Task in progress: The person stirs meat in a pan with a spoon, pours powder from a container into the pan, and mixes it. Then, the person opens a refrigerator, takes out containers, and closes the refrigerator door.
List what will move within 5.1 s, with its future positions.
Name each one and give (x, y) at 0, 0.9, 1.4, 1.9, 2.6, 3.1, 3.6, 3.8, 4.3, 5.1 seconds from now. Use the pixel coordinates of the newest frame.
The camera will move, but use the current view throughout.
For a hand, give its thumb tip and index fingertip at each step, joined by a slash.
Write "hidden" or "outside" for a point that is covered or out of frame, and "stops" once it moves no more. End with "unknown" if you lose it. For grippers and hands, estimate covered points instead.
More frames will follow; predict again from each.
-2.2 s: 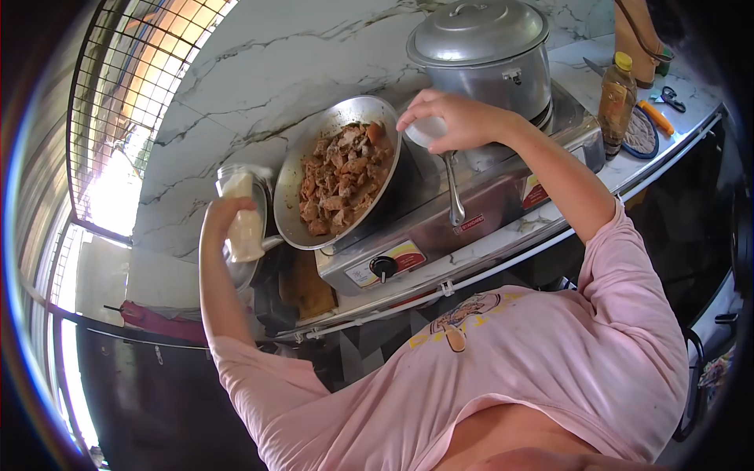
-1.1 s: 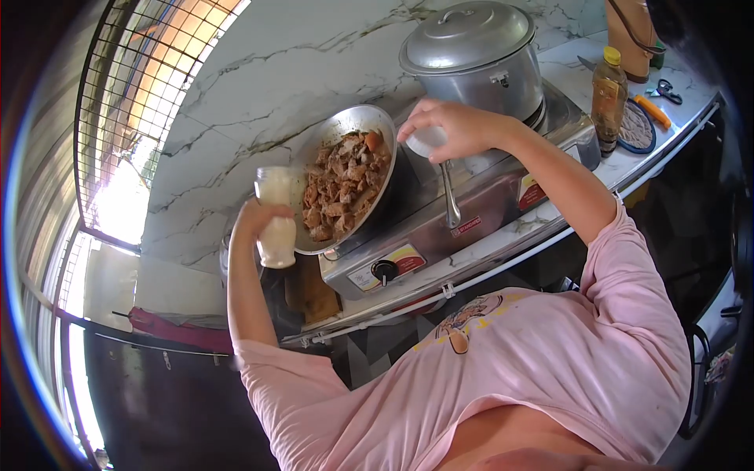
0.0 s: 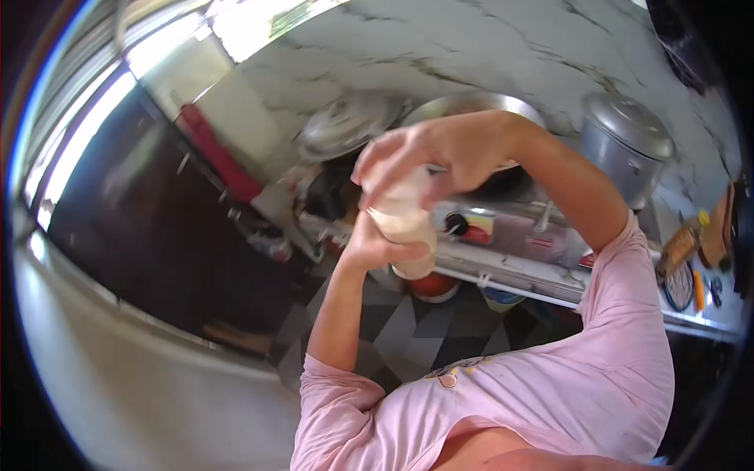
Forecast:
clear jar of white powder: (404, 231) outside outside outside hidden hidden hidden hidden hidden hidden
white jar lid: (395, 183) outside outside hidden hidden hidden hidden hidden hidden hidden
left hand: (422, 251)/(413, 188) outside outside unknown
right hand: (428, 199)/(369, 201) outside outside unknown

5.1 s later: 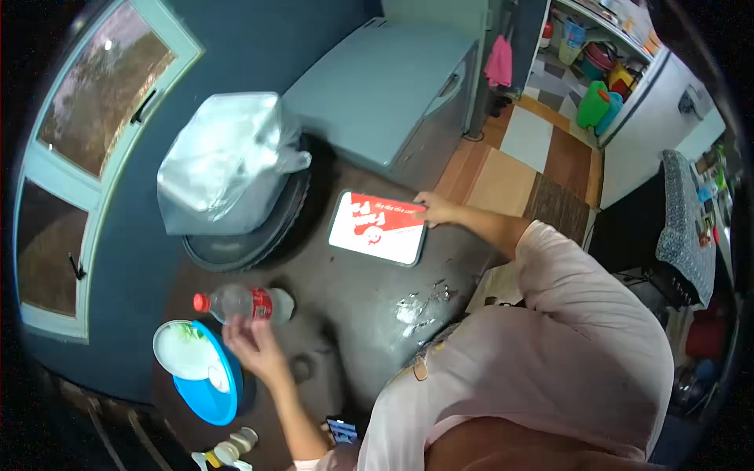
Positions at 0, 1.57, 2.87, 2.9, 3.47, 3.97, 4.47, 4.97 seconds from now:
metal serving spoon: hidden hidden hidden hidden (594, 2) (594, 2) (589, 7) (625, 11)
red and white lidded food box: (378, 227) (329, 95) hidden hidden hidden hidden hidden hidden
left hand: (260, 328)/(237, 324) (320, 104)/(310, 117) (617, 25)/(620, 26) (616, 24)/(619, 26) (574, 32)/(579, 33) (580, 33)/(578, 30) (587, 23)/(584, 16) (633, 60)/(635, 61)
right hand: (414, 217)/(415, 206) (592, 260)/(588, 273) (612, 129)/(612, 130) (612, 126)/(612, 127) (607, 103)/(608, 106) (626, 50)/(627, 52) (581, 11)/(584, 12) (628, 27)/(627, 22)

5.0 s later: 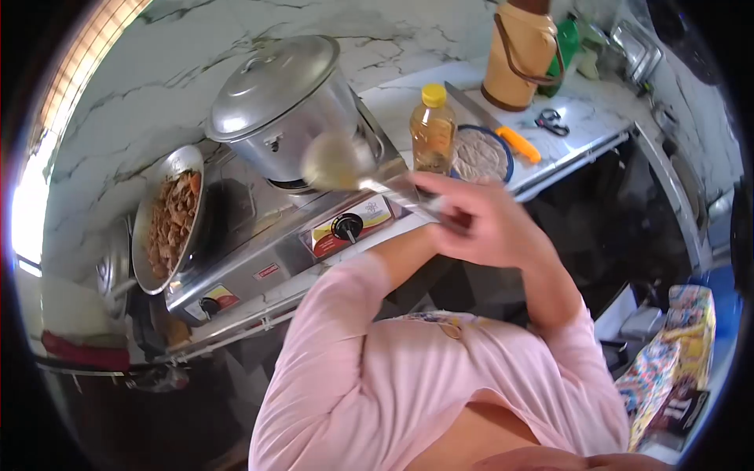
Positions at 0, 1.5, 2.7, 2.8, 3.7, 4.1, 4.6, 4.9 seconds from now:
metal serving spoon: (371, 185) (197, 164) (151, 256) (153, 247) (170, 196) (164, 208) (167, 231) (161, 235)
round blue pot holder: (481, 157) (140, 296) (136, 272) (137, 272) (135, 278) (136, 274) stops
browned meat pieces: (172, 223) (172, 223) (162, 229) (164, 223) (209, 206) (197, 211) (171, 231) (169, 225)
left hand: (487, 212)/(487, 195) (133, 299)/(132, 280) (150, 273)/(139, 261) (150, 273)/(139, 262) (153, 282)/(140, 267) (150, 276)/(139, 263) stops
right hand: (443, 222)/(417, 178) (226, 145)/(228, 144) (189, 241)/(192, 237) (190, 230)/(192, 227) (181, 181)/(178, 183) (185, 174)/(179, 176) (202, 178)/(196, 181) (194, 197)/(197, 198)

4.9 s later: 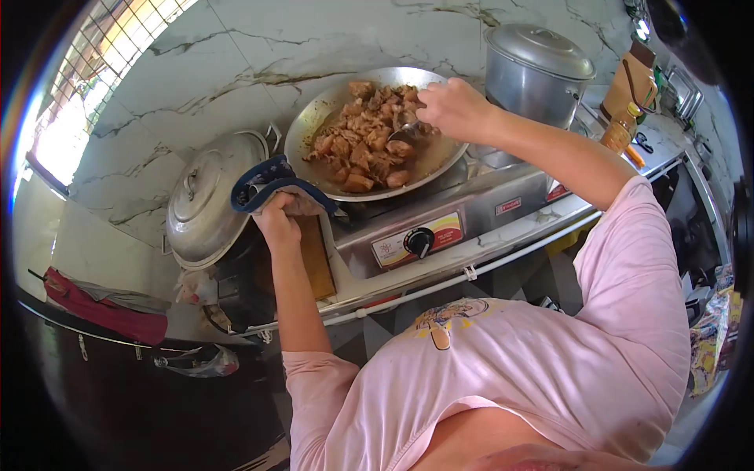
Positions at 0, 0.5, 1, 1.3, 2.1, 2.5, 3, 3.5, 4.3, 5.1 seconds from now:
metal serving spoon: (408, 127) (407, 100) (347, 114) (338, 143) (342, 80) (348, 114) (411, 96) (400, 136) hidden (348, 172)
browned meat pieces: (369, 135) (374, 140) (359, 154) (351, 165) (375, 141) (375, 147) (383, 143) (364, 143) (369, 141) (360, 129)
right hand: (440, 110)/(441, 113) (423, 85)/(425, 85) (378, 120)/(382, 111) (381, 134)/(383, 129) (361, 59)/(357, 64) (355, 110)/(350, 111) (454, 75)/(440, 77) (428, 135)/(425, 131) (401, 91)/(402, 90) (378, 177)/(380, 170)

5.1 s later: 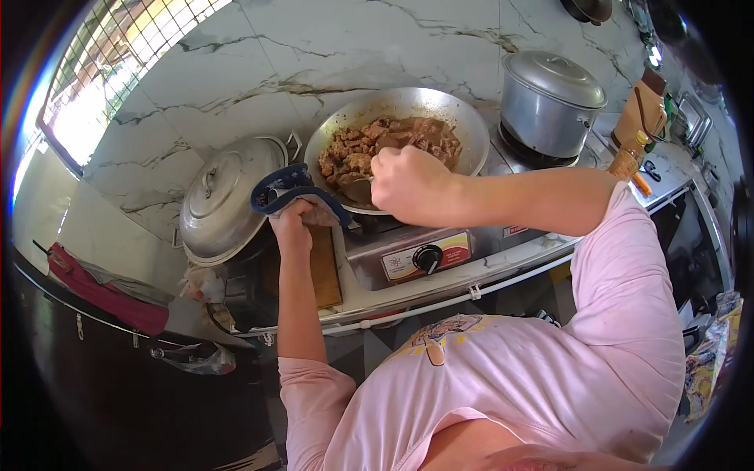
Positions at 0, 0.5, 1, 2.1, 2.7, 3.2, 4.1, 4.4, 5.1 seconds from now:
metal serving spoon: (365, 185) (339, 117) (359, 104) (415, 168) (389, 153) (408, 169) (347, 131) (361, 122) (344, 150)
browned meat pieces: (379, 145) (386, 153) (387, 158) (381, 154) (375, 161) (378, 152) (384, 170) (394, 162) (394, 175)
right hand: (394, 193)/(397, 186) (361, 98)/(365, 101) (381, 99)/(382, 101) (451, 164)/(453, 160) (425, 152)/(423, 148) (436, 167)/(437, 164) (368, 115)/(374, 117) (389, 109)/(392, 110) (356, 128)/(360, 133)

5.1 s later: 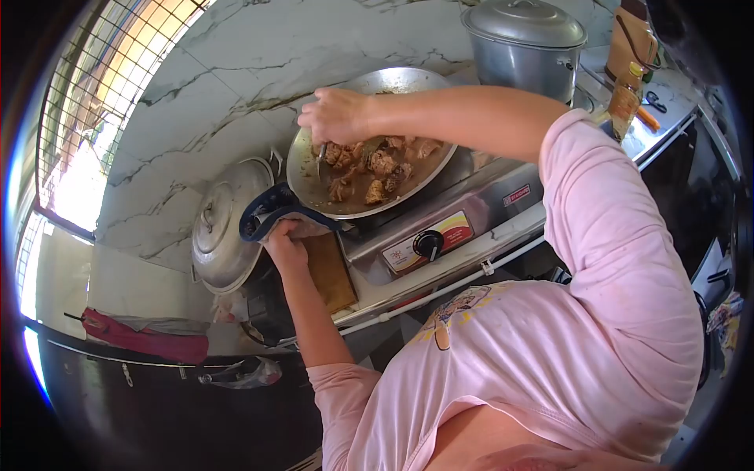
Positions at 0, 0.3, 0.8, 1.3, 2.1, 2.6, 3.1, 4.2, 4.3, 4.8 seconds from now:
metal serving spoon: (320, 157) (403, 84) (359, 89) (390, 111) (385, 130) (361, 108) (318, 55) (492, 124) (489, 127) hidden
round blue pot holder: (283, 213) (283, 214) (283, 214) (283, 215) (283, 215) (283, 214) (288, 231) (332, 284) stops
browned meat pieces: (375, 168) (376, 150) (376, 149) (375, 150) stops
left hand: (294, 224)/(278, 209) (294, 227)/(280, 212) (289, 225)/(281, 211) (293, 224)/(280, 210) (295, 225)/(282, 211) (293, 225)/(282, 211) (293, 241)/(279, 231) (370, 296)/(343, 288) (378, 324)/(354, 318) (484, 440)/(474, 449)
right hand: (326, 132)/(332, 135) (411, 60)/(395, 55) (378, 71)/(383, 72) (402, 84)/(409, 85) (395, 109)/(398, 108) (381, 90)/(386, 89) (384, 62)/(370, 57) (512, 138)/(514, 131) (504, 144)/(504, 130) (408, 426)/(386, 422)

